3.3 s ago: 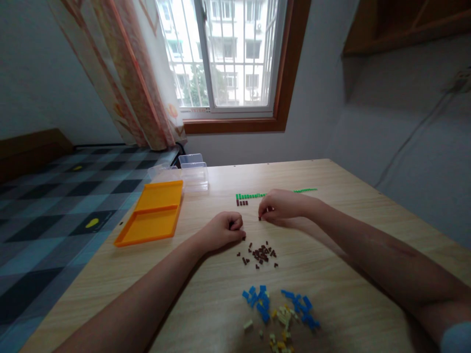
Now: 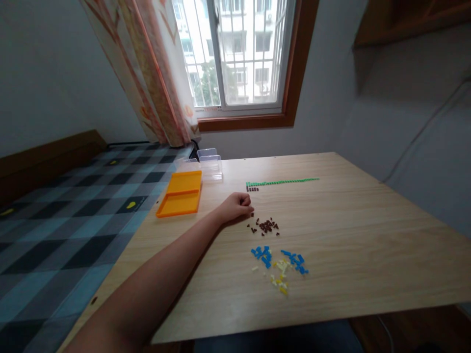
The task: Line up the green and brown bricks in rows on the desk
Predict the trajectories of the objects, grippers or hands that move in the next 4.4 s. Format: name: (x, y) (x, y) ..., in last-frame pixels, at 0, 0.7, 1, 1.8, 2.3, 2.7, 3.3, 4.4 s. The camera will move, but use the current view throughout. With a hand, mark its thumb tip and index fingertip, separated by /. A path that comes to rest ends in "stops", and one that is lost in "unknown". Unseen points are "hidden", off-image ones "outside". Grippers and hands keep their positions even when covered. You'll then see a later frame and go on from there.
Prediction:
small brown brick: (252, 216) (252, 216) (252, 216) (263, 191) (259, 189) stops
left hand: (255, 211)/(241, 206) (253, 210)/(244, 208) (249, 198)/(238, 201) (250, 198)/(238, 201) (250, 198)/(238, 201) (250, 198)/(238, 202) (251, 199)/(239, 202) (256, 217)/(244, 212)

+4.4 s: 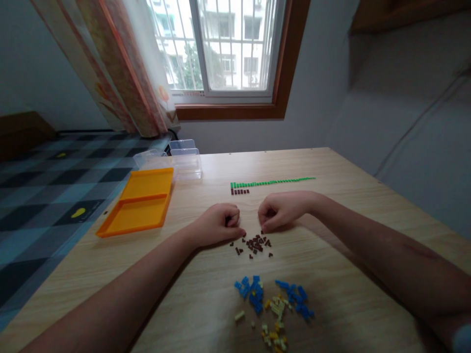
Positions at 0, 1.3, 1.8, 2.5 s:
small brown brick: (238, 251) (237, 254) (233, 256) (226, 248)
left hand: (243, 232)/(227, 227) (239, 255)/(230, 237) (234, 258)/(229, 238) (224, 253)/(229, 247)
right hand: (264, 233)/(269, 231) (268, 241)/(272, 232) (274, 242)/(272, 231) (277, 241)/(274, 237)

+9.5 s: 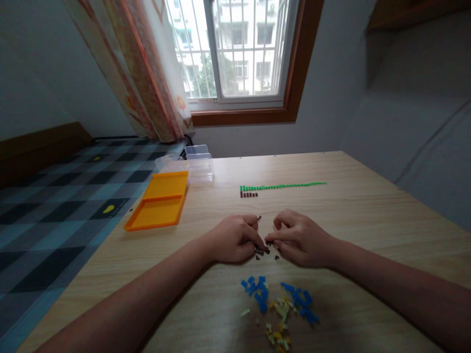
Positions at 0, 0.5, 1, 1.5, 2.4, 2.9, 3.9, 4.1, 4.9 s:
thin brown brick: hidden hidden (260, 241) (247, 218) stops
thin brown brick: hidden hidden hidden (260, 243) (263, 219) stops
left hand: (249, 246)/(269, 252) (248, 244)/(267, 249) (244, 234)/(262, 239) (237, 215)/(250, 218) (244, 216)/(245, 217) (246, 217)/(249, 218) (252, 235)/(241, 232) (249, 226)/(247, 226) (247, 216)/(243, 223)
right hand: (279, 243)/(266, 242) (283, 250)/(268, 252) (285, 251)/(274, 255) (275, 250)/(261, 242) (283, 215)/(270, 210) (278, 220)/(268, 215) (271, 206)/(264, 205) (271, 210)/(263, 209) (269, 218)/(265, 221)

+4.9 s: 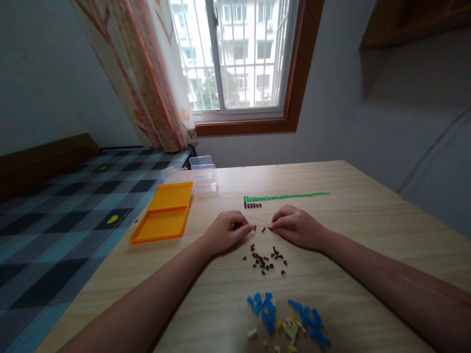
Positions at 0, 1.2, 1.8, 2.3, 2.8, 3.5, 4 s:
thin brown brick: (270, 228) (270, 225) (270, 225) (268, 209) (263, 205) stops
right hand: (275, 230)/(271, 232) (275, 221)/(271, 221) (276, 224)/(271, 225) (271, 211)/(266, 212) (267, 206)/(263, 206) (267, 206)/(263, 206) (267, 222)/(262, 223)

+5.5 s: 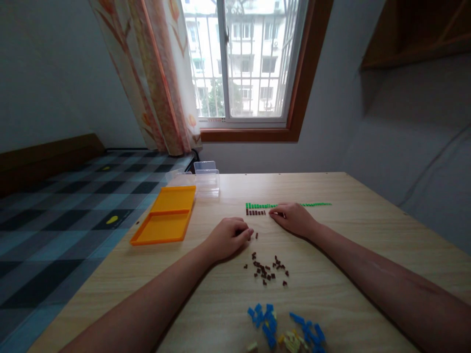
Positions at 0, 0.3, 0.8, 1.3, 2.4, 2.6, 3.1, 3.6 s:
right hand: (273, 215)/(271, 217) (271, 212)/(267, 214) (271, 212)/(267, 213) (270, 212)/(267, 212) (269, 213)/(266, 213) (270, 213)/(266, 213) (269, 213)/(267, 212) (264, 225)/(261, 227)

